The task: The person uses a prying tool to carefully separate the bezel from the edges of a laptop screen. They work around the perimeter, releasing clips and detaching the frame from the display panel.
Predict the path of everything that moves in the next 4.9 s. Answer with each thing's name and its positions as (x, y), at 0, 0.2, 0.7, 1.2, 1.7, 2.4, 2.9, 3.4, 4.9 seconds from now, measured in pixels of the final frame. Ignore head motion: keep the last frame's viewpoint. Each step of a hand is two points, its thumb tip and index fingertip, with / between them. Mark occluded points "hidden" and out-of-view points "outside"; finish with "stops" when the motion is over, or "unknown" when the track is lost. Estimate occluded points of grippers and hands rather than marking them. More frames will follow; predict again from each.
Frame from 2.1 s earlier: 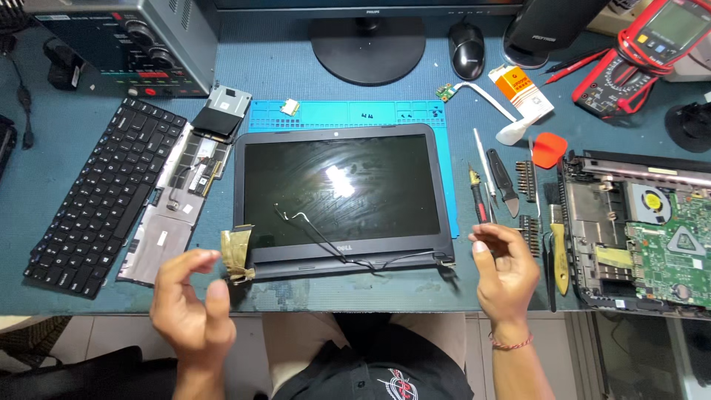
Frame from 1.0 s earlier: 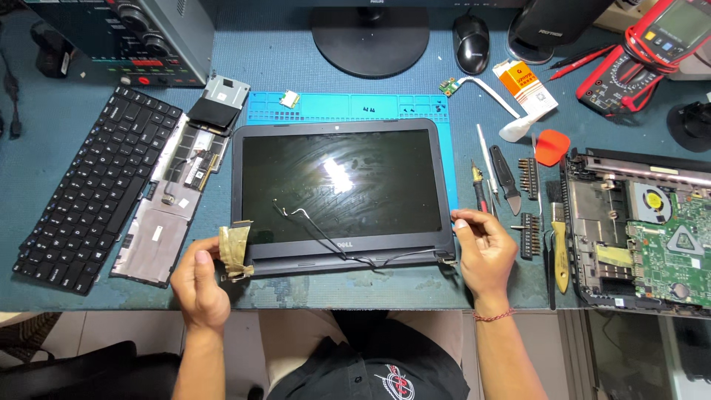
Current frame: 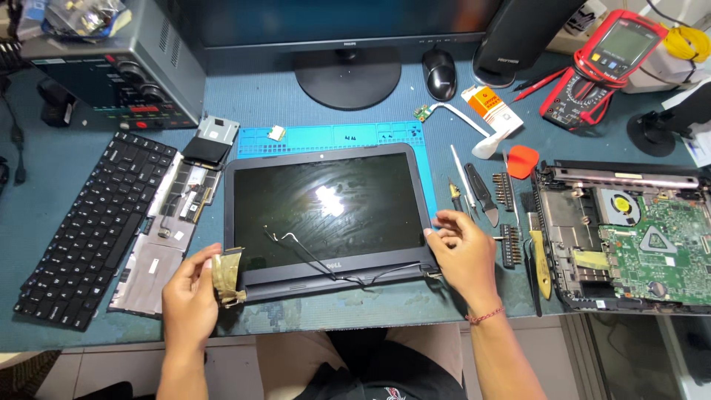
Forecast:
black-handled metal prying tool: (481, 193) (481, 193) (481, 193) (481, 193) (481, 193) (481, 193) (481, 193) (481, 193) (461, 237)
left hand: (207, 263)/(220, 252) (219, 259)/(217, 244) (237, 254)/(221, 232) (237, 251)/(220, 230) (243, 256)/(243, 242) (400, 290)/(390, 251) (403, 286)/(387, 255) (404, 285)/(388, 255) (414, 194)/(409, 172)
right hand: (430, 232)/(435, 219) (420, 233)/(433, 210) (424, 227)/(432, 220) (421, 227)/(437, 223) (427, 224)/(435, 225) (433, 245)/(429, 224) (415, 267)/(420, 251) (485, 202)/(490, 187) (453, 243)/(445, 240)

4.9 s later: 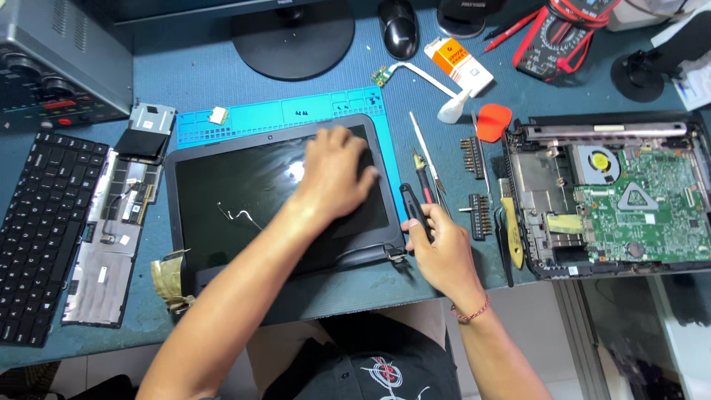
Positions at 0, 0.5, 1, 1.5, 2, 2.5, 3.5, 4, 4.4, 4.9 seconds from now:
black-handled metal prying tool: (419, 218) (422, 242) (423, 264) (428, 265) (425, 270) (419, 267) (414, 275) (411, 273) (409, 251) (410, 261)
left hand: (371, 172)/(363, 147) (371, 236)/(374, 204) (368, 289)/(371, 288) (377, 252)/(373, 249) (385, 235)/(370, 223) (377, 216)/(370, 213) (378, 226)/(370, 219) (375, 227)/(369, 220) (373, 224)/(370, 219) (381, 218)/(368, 221)
right hand: (414, 223)/(406, 220) (414, 243)/(416, 232) (413, 255)/(432, 259) (422, 264)/(422, 248) (422, 269)/(413, 253) (409, 263)/(403, 247) (397, 265)/(404, 247) (390, 265)/(403, 249) (389, 242)/(402, 225) (389, 254)/(401, 237)

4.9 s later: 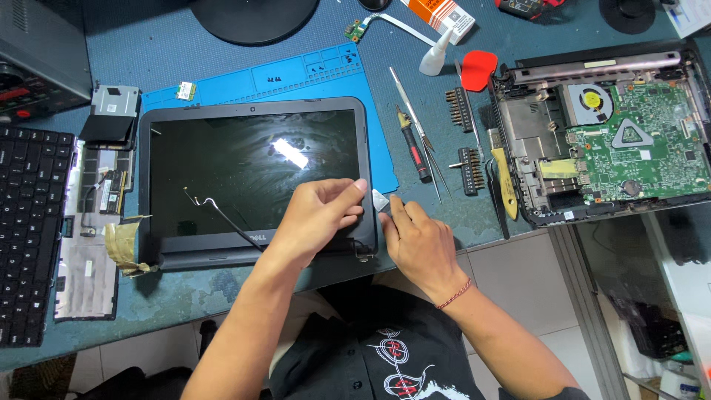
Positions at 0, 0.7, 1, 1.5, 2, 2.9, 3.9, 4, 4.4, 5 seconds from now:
black-handled metal prying tool: (403, 223) (406, 224) (408, 224) (405, 224) (403, 212) (403, 209) (399, 186) (400, 186) (400, 195) (400, 208)
left hand: (367, 179)/(356, 186) (354, 192)/(358, 176) (361, 191)/(365, 186) (364, 194)/(374, 187) (362, 187)/(368, 179) (368, 187)/(363, 114) (367, 164)/(362, 106) (363, 146)/(354, 103) (371, 129)/(360, 113) (368, 128)/(360, 113)
right hand: (381, 217)/(392, 199) (383, 217)/(392, 201) (386, 219)/(393, 202) (383, 216)/(390, 199) (374, 202)/(390, 192) (377, 201)/(399, 207) (376, 178)/(395, 178) (375, 179)/(395, 178) (373, 182)/(391, 178) (375, 199)/(391, 191)

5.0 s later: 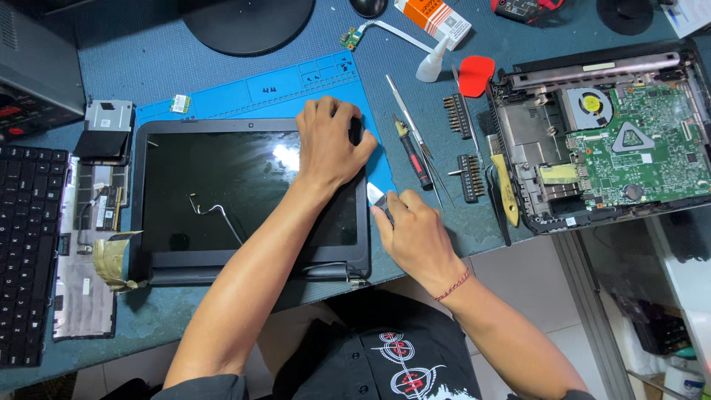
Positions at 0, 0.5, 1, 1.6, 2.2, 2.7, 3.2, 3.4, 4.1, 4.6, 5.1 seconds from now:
black-handled metal prying tool: (399, 217) (399, 225) (399, 233) (397, 249) (396, 250) (397, 274) (395, 277) (397, 277) (394, 290) stops
right hand: (373, 209)/(389, 199) (373, 216)/(388, 202) (372, 224)/(388, 210) (374, 243)/(388, 226) (372, 241)/(389, 226) (379, 269)/(386, 245) (372, 269)/(388, 249) (377, 271)/(387, 251) (369, 284)/(388, 263) (384, 285)/(385, 263) (377, 285)/(378, 277)

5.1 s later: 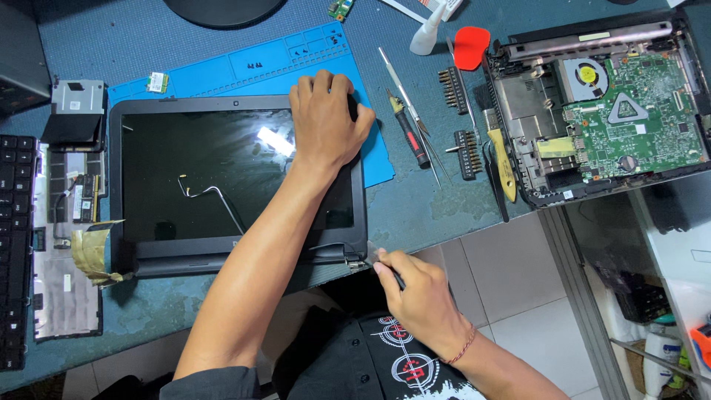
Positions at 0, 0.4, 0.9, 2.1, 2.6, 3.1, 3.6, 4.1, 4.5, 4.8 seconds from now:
black-handled metal prying tool: (397, 277) (405, 270) (407, 101) (409, 154) (400, 142) (368, 78) (365, 78) (357, 79) (353, 78) (352, 76)
left hand: (356, 105)/(347, 95) (355, 106)/(345, 96) (331, 116)/(331, 93) (363, 153)/(342, 135) (368, 149)/(343, 132) (309, 117)/(303, 109) (315, 118)/(307, 113) (316, 115)/(306, 113) (312, 115)/(300, 114) (314, 117)/(299, 117)
right hand: (378, 268)/(379, 260) (383, 261)/(385, 260) (391, 96)/(375, 86) (385, 140)/(379, 132) (383, 122)/(377, 116) (344, 88)/(337, 96) (343, 86)/(337, 92) (330, 98)/(330, 100) (325, 98)/(329, 96) (322, 99)/(329, 99)

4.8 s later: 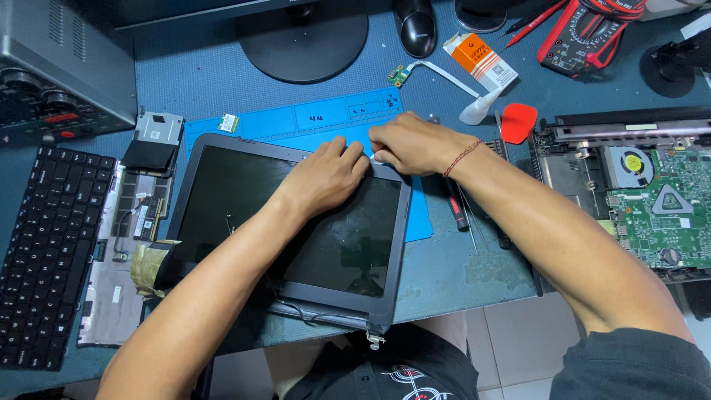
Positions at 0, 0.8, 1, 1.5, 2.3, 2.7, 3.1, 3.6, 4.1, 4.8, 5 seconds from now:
black-handled metal prying tool: (405, 139) (409, 142) (406, 141) (400, 141) (397, 141) (394, 141) (394, 146) (390, 141) (394, 141) (399, 140) (400, 141)
left hand: (365, 172)/(352, 169) (358, 166)/(347, 167) (358, 165)/(349, 166) (361, 175)/(350, 165) (361, 176)/(349, 163) (356, 173)/(344, 161) (329, 175)/(325, 159) (329, 171)/(321, 160) (328, 169)/(323, 159) (352, 175)/(353, 164) (351, 175)/(353, 163)
right hand: (375, 156)/(381, 155) (378, 159)/(385, 159) (375, 158)/(385, 158) (368, 155)/(376, 158) (361, 155)/(373, 156) (360, 154)/(367, 157) (382, 161)/(368, 161) (372, 156)/(364, 152) (381, 153)/(372, 152) (383, 150)/(380, 152) (385, 152)/(380, 155)

